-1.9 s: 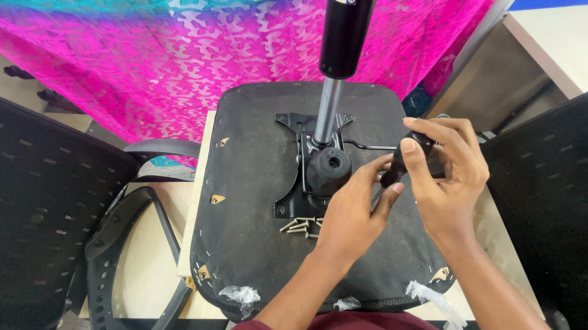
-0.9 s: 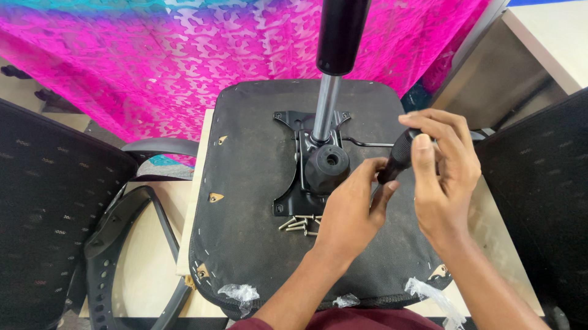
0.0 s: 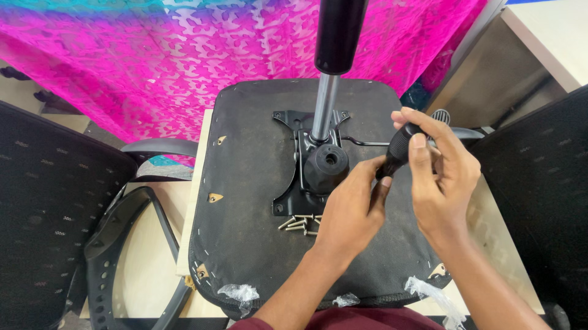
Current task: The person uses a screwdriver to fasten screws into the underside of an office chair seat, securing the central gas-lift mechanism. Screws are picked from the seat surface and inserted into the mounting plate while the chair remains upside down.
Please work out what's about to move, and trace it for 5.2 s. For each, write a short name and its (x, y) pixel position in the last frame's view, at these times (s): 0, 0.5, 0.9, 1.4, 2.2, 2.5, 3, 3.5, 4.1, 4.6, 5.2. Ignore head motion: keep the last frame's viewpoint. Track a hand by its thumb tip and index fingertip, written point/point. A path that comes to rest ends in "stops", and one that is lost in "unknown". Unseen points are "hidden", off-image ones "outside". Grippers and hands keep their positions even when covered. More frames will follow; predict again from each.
left hand: (391, 182)/(384, 159) (397, 184)/(382, 155) (402, 182)/(383, 156) (401, 188)/(384, 166) (398, 185)/(382, 165) (402, 188)/(384, 161) (395, 183)/(384, 165) (395, 185)/(387, 166) stops
right hand: (414, 139)/(408, 117) (397, 136)/(399, 116) (400, 136)/(401, 117) (393, 142)/(400, 128) (402, 139)/(401, 120) (395, 138)/(403, 121) (405, 138)/(400, 122) (414, 142)/(406, 123) (393, 137)/(399, 123) (392, 142)/(403, 132) (393, 147)/(407, 139)

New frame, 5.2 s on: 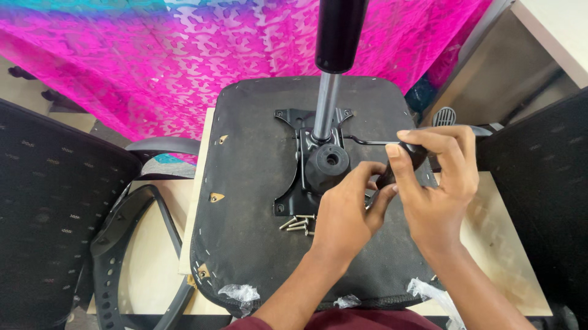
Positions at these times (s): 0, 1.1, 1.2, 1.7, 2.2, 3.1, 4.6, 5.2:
left hand: (398, 187)/(381, 170) (368, 212)/(363, 206) (368, 209)/(366, 201) stops
right hand: (393, 147)/(407, 138) (399, 153)/(404, 134) (399, 152)/(407, 133) (395, 145)/(410, 134) (405, 145)/(402, 125) (402, 142)/(406, 119) (421, 144)/(410, 128) (421, 147)/(415, 129)

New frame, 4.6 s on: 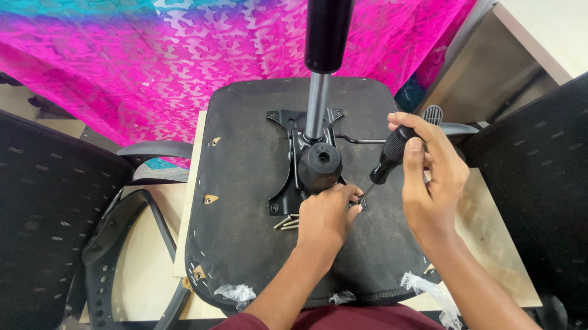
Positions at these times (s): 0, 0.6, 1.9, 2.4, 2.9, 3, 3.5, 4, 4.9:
black-handled screwdriver: (383, 169) (384, 169) (386, 171) (393, 166) (386, 171) (385, 171) (377, 168) (323, 154) (283, 163)
silver screw: (294, 215) (294, 215) (294, 215) (299, 218) (297, 218) (297, 218) (280, 193) (273, 200) (274, 202)
left hand: (358, 207)/(358, 195) (359, 208)/(357, 195) (302, 217)/(298, 208) (308, 220)/(302, 217) (297, 227)/(299, 217) (298, 226)/(297, 217) (281, 200)/(273, 185) (272, 203)/(267, 194) (279, 206)/(271, 198)
right hand: (409, 138)/(399, 123) (410, 141)/(403, 124) (393, 135)/(405, 119) (411, 132)/(428, 115) (399, 140)/(411, 130) (397, 140)/(411, 130) (390, 139)/(404, 128) (341, 121)/(354, 106) (276, 133)/(279, 115)

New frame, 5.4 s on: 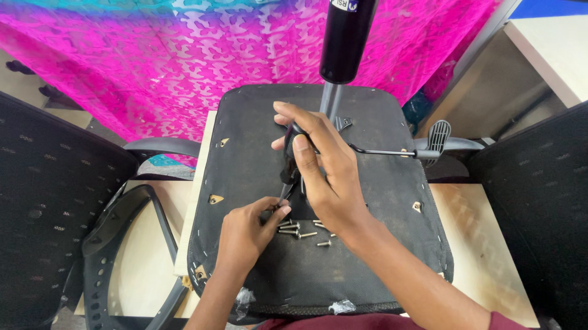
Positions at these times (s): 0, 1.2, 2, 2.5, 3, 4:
black-handled screwdriver: (289, 170) (283, 181) (281, 181) (284, 174) (275, 174) (281, 160)
left hand: (289, 208)/(281, 202) (283, 214)/(282, 197) (283, 215)/(278, 203) (283, 216)/(278, 205) (283, 216)/(277, 205) (290, 200)/(264, 175)
right hand: (295, 143)/(285, 114) (293, 162)/(280, 136) (268, 166)/(266, 135) (263, 179)/(263, 145) (278, 167)/(260, 140) (261, 166)/(261, 133)

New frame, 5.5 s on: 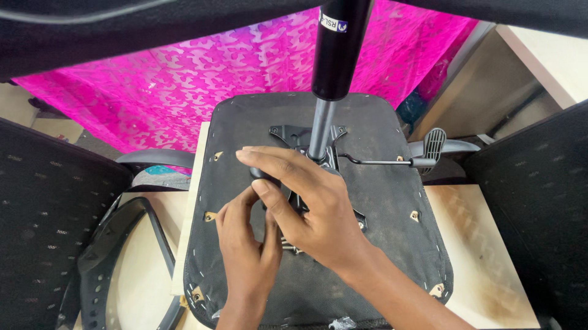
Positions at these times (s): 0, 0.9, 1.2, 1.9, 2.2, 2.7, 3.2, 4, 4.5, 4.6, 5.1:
black-handled screwdriver: (261, 180) (261, 185) (256, 185) (250, 188) (258, 188) (256, 185) (257, 189) (258, 188) (262, 190) (261, 188) (254, 185)
right hand: (256, 187)/(246, 158) (243, 188)/(236, 162) (255, 183)/(243, 157) (253, 187)/(239, 161) (242, 194)/(235, 167) (251, 190)/(242, 167) (239, 193)/(230, 169) (243, 190)/(233, 167) (241, 194)/(236, 169) (242, 196)/(236, 167) (254, 193)/(236, 163)

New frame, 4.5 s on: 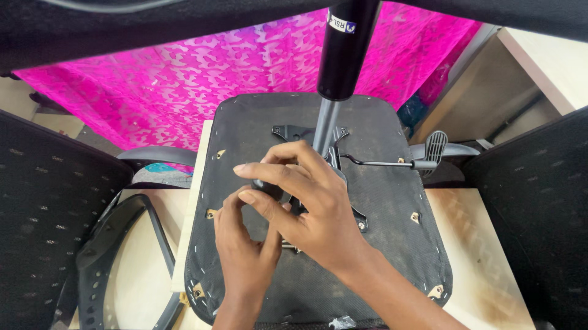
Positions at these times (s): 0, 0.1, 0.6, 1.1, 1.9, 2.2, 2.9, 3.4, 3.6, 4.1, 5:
black-handled screwdriver: (266, 190) (265, 188) (259, 185) (263, 185) (266, 197) (277, 191) (272, 201) (279, 195) (268, 197) (269, 191) (268, 190)
left hand: (281, 212)/(254, 191) (280, 211)/(258, 194) (275, 214)/(262, 192) (279, 218)/(255, 188) (279, 214)/(262, 196) stops
right hand: (247, 193)/(242, 169) (248, 195)/(243, 167) (260, 192)/(244, 163) (259, 187)/(250, 162) (271, 191)/(257, 168) (259, 194)/(258, 173) (262, 192)/(255, 166) (257, 197)/(256, 171) (274, 196)/(259, 169) (268, 192)/(261, 162) (257, 195)/(249, 170)

